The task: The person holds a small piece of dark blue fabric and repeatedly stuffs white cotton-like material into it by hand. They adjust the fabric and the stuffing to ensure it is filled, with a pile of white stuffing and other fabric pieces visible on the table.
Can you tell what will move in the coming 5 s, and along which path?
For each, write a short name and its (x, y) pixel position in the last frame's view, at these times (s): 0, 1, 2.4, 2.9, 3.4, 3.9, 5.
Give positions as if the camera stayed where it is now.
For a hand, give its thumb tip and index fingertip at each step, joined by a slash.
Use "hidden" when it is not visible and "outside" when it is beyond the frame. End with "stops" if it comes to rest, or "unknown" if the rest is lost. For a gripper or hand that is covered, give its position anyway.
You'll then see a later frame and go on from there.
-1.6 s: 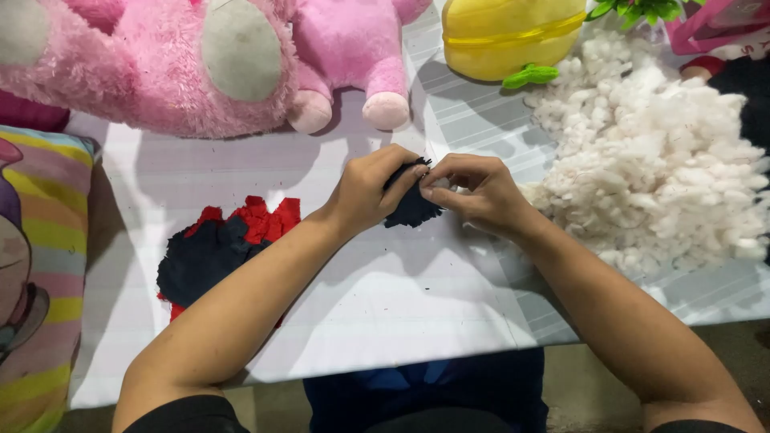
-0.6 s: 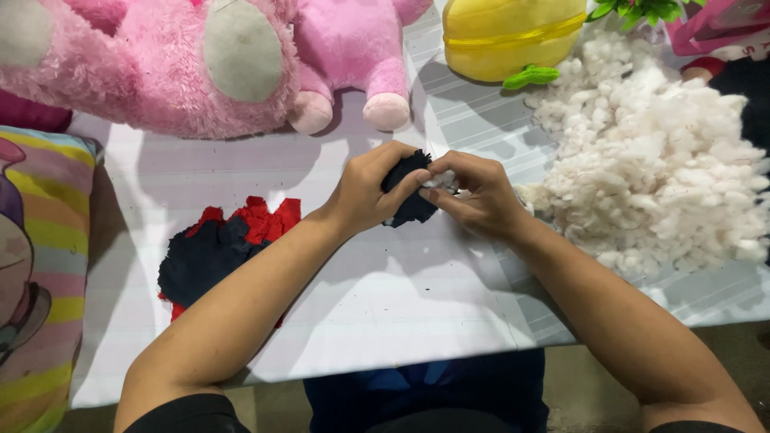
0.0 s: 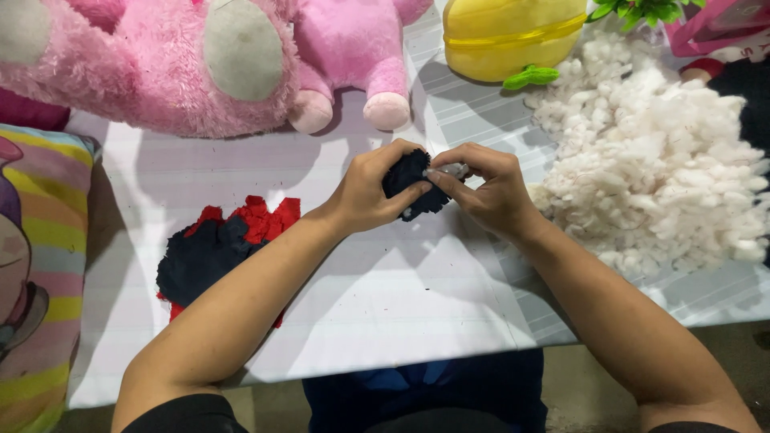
small dark blue fabric piece: (415, 188) (418, 191) (434, 209) (431, 187) (429, 191) (428, 193) (418, 200)
small wad of white stuffing: (448, 172) (447, 178) (463, 153) (471, 152) (469, 153) (470, 154) (454, 172)
left hand: (426, 180)/(426, 157) (430, 183)/(430, 162) (434, 200)/(428, 189) (428, 177)/(419, 178) (428, 179)/(425, 176) (428, 181)/(429, 173) (422, 175)/(428, 170)
right hand: (434, 172)/(430, 165) (433, 176)/(427, 176) (458, 149)/(459, 150) (459, 146)/(462, 147) (457, 150)/(460, 151) (455, 151)/(458, 153) (438, 169)/(439, 170)

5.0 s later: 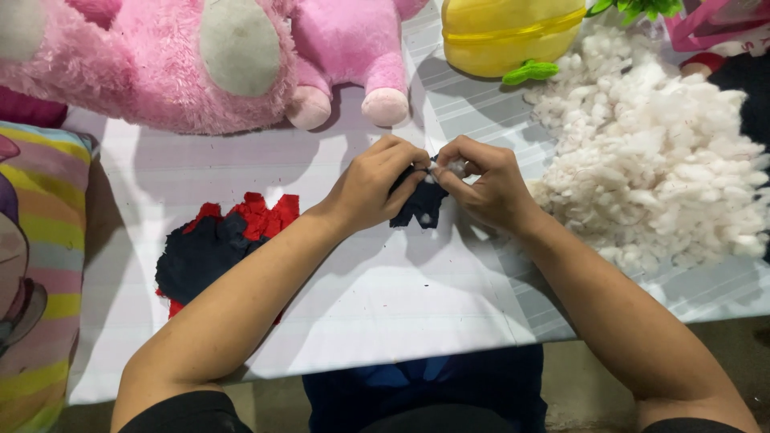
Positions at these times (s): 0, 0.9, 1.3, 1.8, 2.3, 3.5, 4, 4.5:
small wad of white stuffing: (454, 168) (459, 169) (459, 169) (460, 172) (459, 172) (466, 156) stops
right hand: (437, 166)/(439, 166) (437, 165)/(445, 170) (437, 166)/(444, 171) (437, 167)/(444, 172) (436, 167)/(443, 173) (456, 152)/(441, 148) (455, 151)/(445, 150) (456, 153)/(441, 155)

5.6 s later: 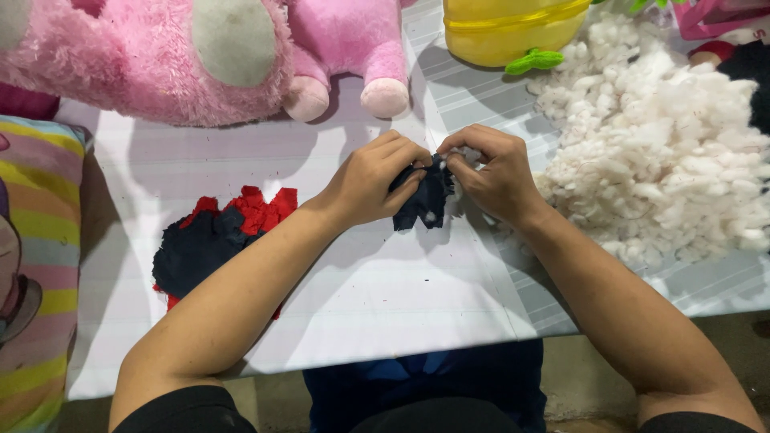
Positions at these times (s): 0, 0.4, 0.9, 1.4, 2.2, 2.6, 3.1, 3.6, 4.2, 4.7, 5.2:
small dark blue fabric piece: (423, 192) (423, 193) (424, 193) (423, 193) (424, 193) (424, 194) (422, 186) (423, 177) (423, 173) (427, 167) (431, 166)
small wad of white stuffing: (467, 155) (467, 155) (467, 155) (466, 156) (467, 156) (472, 139) (463, 158) (474, 151) (474, 153) (473, 155) (476, 147)
left hand: (422, 170)/(427, 166) (421, 171)/(425, 164) (421, 171)/(425, 166) (422, 171)/(426, 166) (422, 171)/(426, 165) (432, 178)/(431, 162) (425, 166)/(424, 158) (420, 155)/(426, 150) (422, 150)/(411, 157) (430, 160)/(419, 155) (428, 171)/(421, 162)
right hand: (451, 150)/(438, 151) (452, 150)/(437, 150) (451, 151)/(436, 151) (450, 151)/(436, 152) (450, 150)/(435, 151) (463, 137)/(451, 120) (432, 158)/(433, 147) (449, 141)/(445, 136) (445, 144)/(433, 153) (436, 154)/(438, 150) (446, 146)/(445, 134)

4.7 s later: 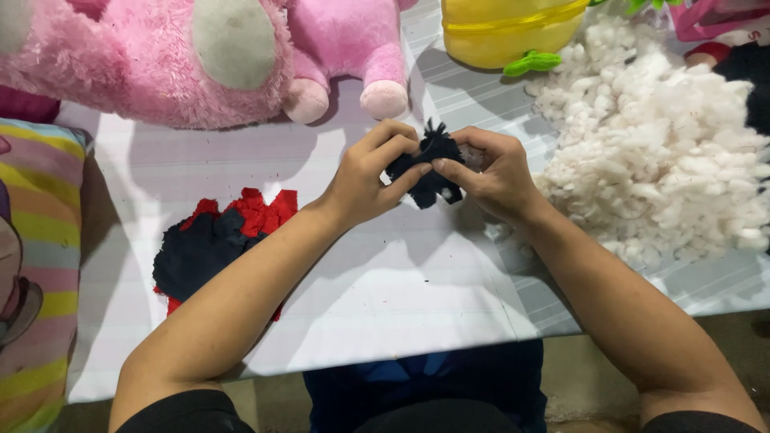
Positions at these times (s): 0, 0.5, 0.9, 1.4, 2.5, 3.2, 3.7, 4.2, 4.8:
small dark blue fabric piece: (426, 168) (430, 168) (422, 148) (427, 179) (416, 179) (425, 190) (418, 182) stops
small wad of white stuffing: (472, 156) (475, 149) (489, 134) (460, 153) (451, 167) stops
left hand: (428, 162)/(418, 157) (426, 172)/(420, 164) (411, 150)/(423, 150) (425, 177)/(436, 169) (423, 177)/(429, 149) (433, 178)/(440, 151) (429, 170)/(434, 145) stops
right hand: (435, 156)/(436, 152) (445, 147)/(444, 136) (470, 120)/(469, 104) (438, 151)/(440, 129) (437, 166)/(430, 166) (455, 167)/(442, 179) (444, 164)/(439, 152) (453, 163)/(437, 156) (445, 164)/(434, 167)

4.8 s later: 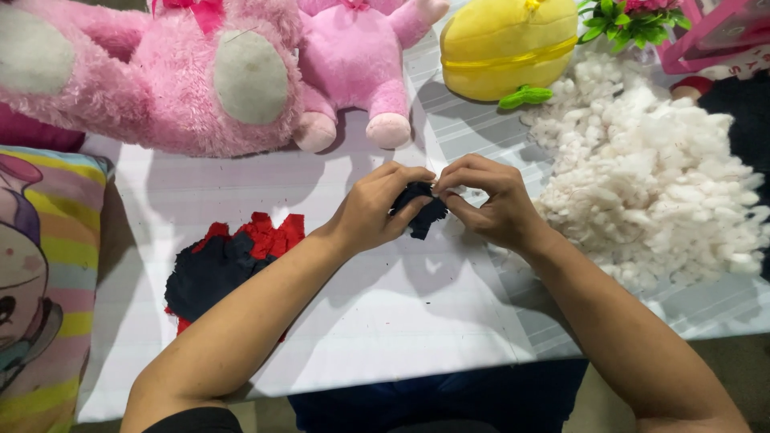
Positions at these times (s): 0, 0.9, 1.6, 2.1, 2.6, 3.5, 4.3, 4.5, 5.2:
small wad of white stuffing: (455, 190) (452, 188) (456, 184) (443, 191) (452, 196) (443, 205) (460, 198) (466, 177) (444, 198)
left hand: (430, 196)/(435, 176) (428, 187)/(428, 172) (427, 191)/(429, 185) (426, 187)/(430, 178) (426, 186)/(433, 181) (416, 193)/(425, 193) (415, 184)/(430, 185) (417, 183)/(429, 181) (416, 180)/(425, 180)
right hand: (445, 190)/(435, 193) (441, 193)/(433, 186) (438, 188)/(436, 180) (428, 204)/(423, 192) (430, 204)/(428, 207) (428, 213)/(423, 208) (439, 198)/(432, 197) (446, 181)/(448, 173) (430, 206)/(426, 196)

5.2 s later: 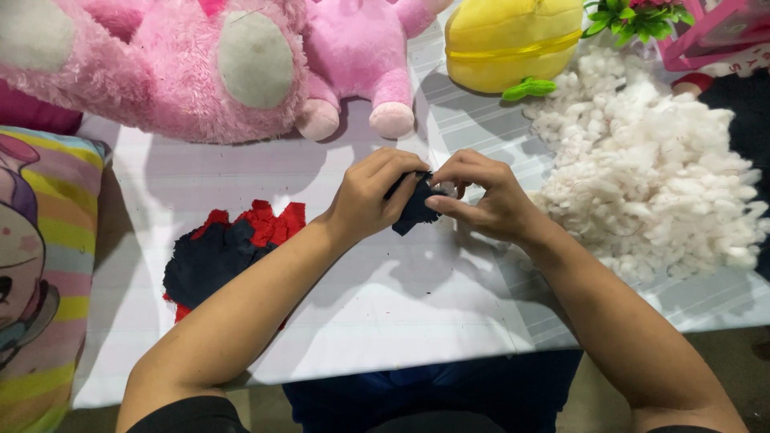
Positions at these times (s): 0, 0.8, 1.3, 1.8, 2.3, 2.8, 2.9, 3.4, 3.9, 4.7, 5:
right hand: (432, 195)/(428, 186) (433, 184)/(427, 186) (434, 190)/(432, 184) (418, 218)/(416, 177) (430, 193)/(431, 177) (437, 189)/(428, 185) (434, 194)/(426, 178) (440, 182)/(442, 163) (439, 182)/(436, 170) (431, 192)/(421, 185) (431, 193)/(423, 186)

